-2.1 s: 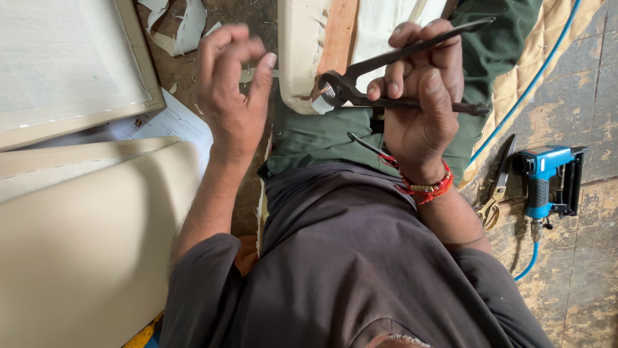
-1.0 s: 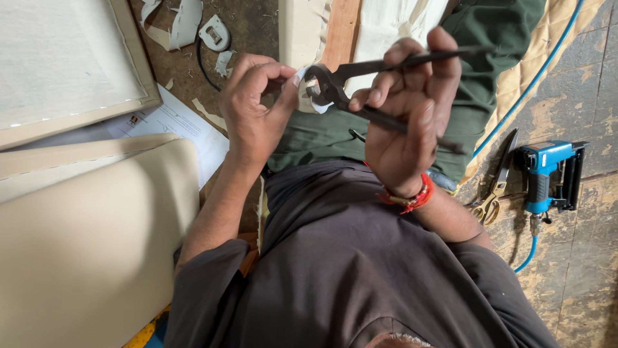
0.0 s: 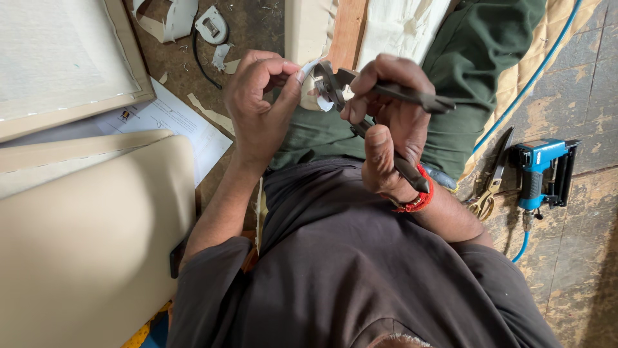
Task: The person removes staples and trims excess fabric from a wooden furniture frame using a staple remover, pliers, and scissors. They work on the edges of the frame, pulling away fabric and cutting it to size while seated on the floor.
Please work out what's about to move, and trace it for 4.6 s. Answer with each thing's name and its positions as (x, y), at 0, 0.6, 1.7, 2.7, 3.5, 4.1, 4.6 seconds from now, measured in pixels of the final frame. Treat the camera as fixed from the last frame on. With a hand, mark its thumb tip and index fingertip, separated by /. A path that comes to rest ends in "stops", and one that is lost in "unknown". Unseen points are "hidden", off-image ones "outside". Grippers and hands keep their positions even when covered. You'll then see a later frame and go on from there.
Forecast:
black metal pincers: (355, 95) (360, 43) (363, 49) (556, 100) stops
yellow and black handled staple remover: (406, 160) (406, 160) (406, 160) (406, 160) (375, 129) (369, 132) (377, 116)
right hand: (381, 132)/(392, 62) outside outside/(420, 14) (482, 130)/(485, 135) (392, 157)/(385, 129) (387, 148)/(376, 130) (390, 134)/(387, 109)

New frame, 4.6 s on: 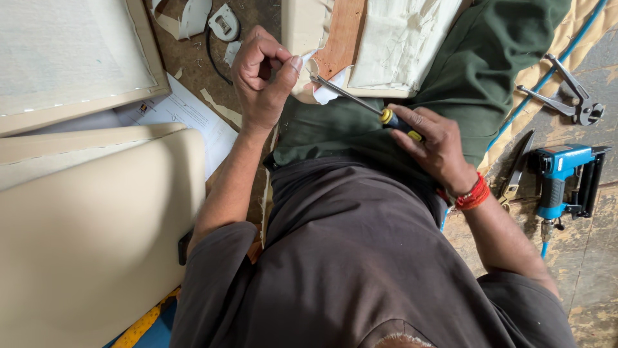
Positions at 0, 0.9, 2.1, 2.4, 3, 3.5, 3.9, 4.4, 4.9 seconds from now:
yellow and black handled staple remover: (383, 115) (376, 122) (355, 144) (353, 150) (349, 142) (350, 127) (363, 109) (357, 115) (407, 158)
left hand: (297, 59)/(287, 64) (291, 52)/(279, 6) (289, 53)/(279, 2) (284, 45)/(276, 2) (285, 42)/outside (286, 47)/(277, 4) (321, 81)/(276, 4) (319, 71)/(304, 34) (306, 66)/(303, 60)
right hand: (394, 134)/(392, 108) (389, 139)/(378, 117) (366, 158)/(354, 163) (364, 164)/(346, 166) (352, 156)/(341, 152) (357, 137)/(342, 143) (373, 119)/(360, 122) (364, 124)/(360, 118) (412, 174)/(415, 166)

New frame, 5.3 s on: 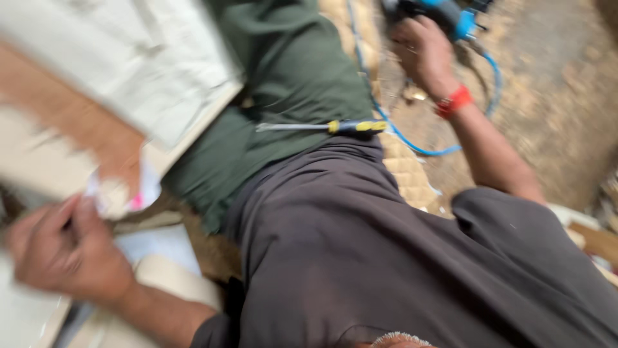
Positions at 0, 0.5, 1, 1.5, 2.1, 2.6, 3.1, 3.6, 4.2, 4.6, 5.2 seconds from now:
large brass-handled scissors: (409, 87) (410, 63) (273, 187) (228, 190) (234, 184) (229, 182) (232, 180) (229, 180) (218, 181) (226, 191) (222, 183)
left hand: (90, 207)/(78, 205) (80, 220)/(61, 226) (121, 229)/(89, 231) (119, 222)/(92, 228) (128, 217)/(94, 228) (127, 217)/(90, 229) (126, 218)/(92, 229) (126, 215)/(96, 220) (110, 214)/(96, 223) (116, 213)/(101, 218) (120, 212)/(106, 217)
right hand: (397, 53)/(399, 39) (418, 88)/(423, 86) (329, 184)/(331, 179) (284, 163)/(309, 165) (282, 166)/(303, 167) (280, 163)/(303, 162) (282, 186)/(299, 168) (285, 163)/(306, 154) (280, 149)/(303, 162) (287, 166)/(307, 166) (276, 182)/(295, 168)

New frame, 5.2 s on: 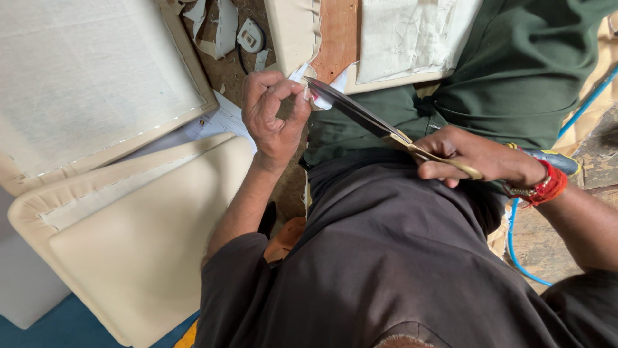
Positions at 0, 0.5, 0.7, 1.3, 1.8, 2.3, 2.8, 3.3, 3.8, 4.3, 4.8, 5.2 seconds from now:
yellow and black handled staple remover: (511, 148) (511, 148) (511, 148) (511, 148) (511, 148) (511, 148) (511, 148) (509, 153) (487, 166) (402, 140) (485, 46) (412, 114)
large brass-handled scissors: (400, 138) (389, 150) (389, 150) (384, 152) (417, 150) (560, 74) outside outside stops
left hand: (307, 93)/(298, 89) (302, 98)/(294, 92) (301, 103)/(294, 98) (295, 103)/(290, 99) (302, 111)/(287, 90) (301, 82)/(311, 69) (307, 83)/(301, 76) (305, 80)/(298, 75) (311, 81)/(301, 76) (305, 87)/(298, 74) (305, 82)/(306, 84) (283, 63)/(271, 44)
right hand: (420, 173)/(436, 176) (429, 177)/(435, 191) (447, 164)/(441, 190) (419, 178)/(430, 192) (448, 189)/(450, 192) (530, 125)/(539, 138) (604, 146)/outside (545, 166)/(565, 145) (494, 183)/(498, 161) (412, 156)/(404, 131) (472, 90)/(495, 45) (436, 130)/(428, 103)

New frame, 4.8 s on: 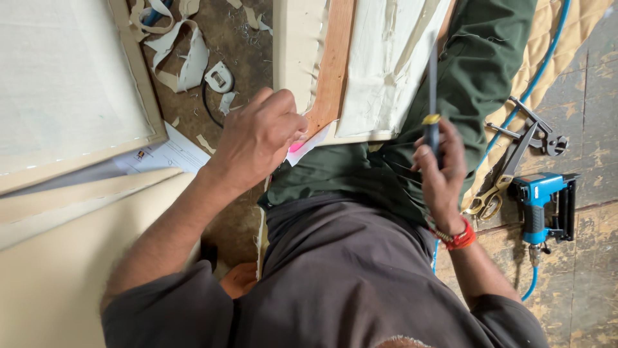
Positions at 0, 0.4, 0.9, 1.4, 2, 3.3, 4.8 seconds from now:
yellow and black handled staple remover: (432, 118) (378, 162) (492, 195) (455, 185) hidden hidden hidden
large brass-handled scissors: (504, 181) (504, 181) (504, 181) (500, 178) (453, 177) (314, 212) (313, 179)
left hand: (298, 125)/(299, 126) (283, 106)/(272, 88) (274, 126)/(263, 112) (280, 123)/(279, 120) (292, 121)/(285, 120) (306, 132)/(299, 129) (296, 125)/(292, 124)
right hand: (423, 147)/(437, 118) (399, 176)/(390, 154) (481, 208)/(496, 201) (487, 193)/(495, 188) (475, 209)/(438, 216) (330, 231)/(320, 253) (312, 203)/(314, 228)

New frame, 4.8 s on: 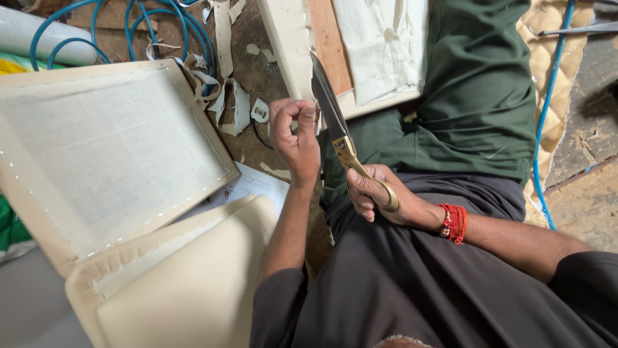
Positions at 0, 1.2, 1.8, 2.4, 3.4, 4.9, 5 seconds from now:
large brass-handled scissors: (344, 148) outside outside outside outside outside outside
narrow cream fabric strip: (317, 104) (304, 25) outside stops
left hand: (311, 105)/(309, 108) (314, 101)/(308, 100) (320, 69)/(287, 36) outside outside outside outside
right hand: (352, 171)/(365, 197) outside/(318, 10) outside/(318, 1) outside outside outside outside

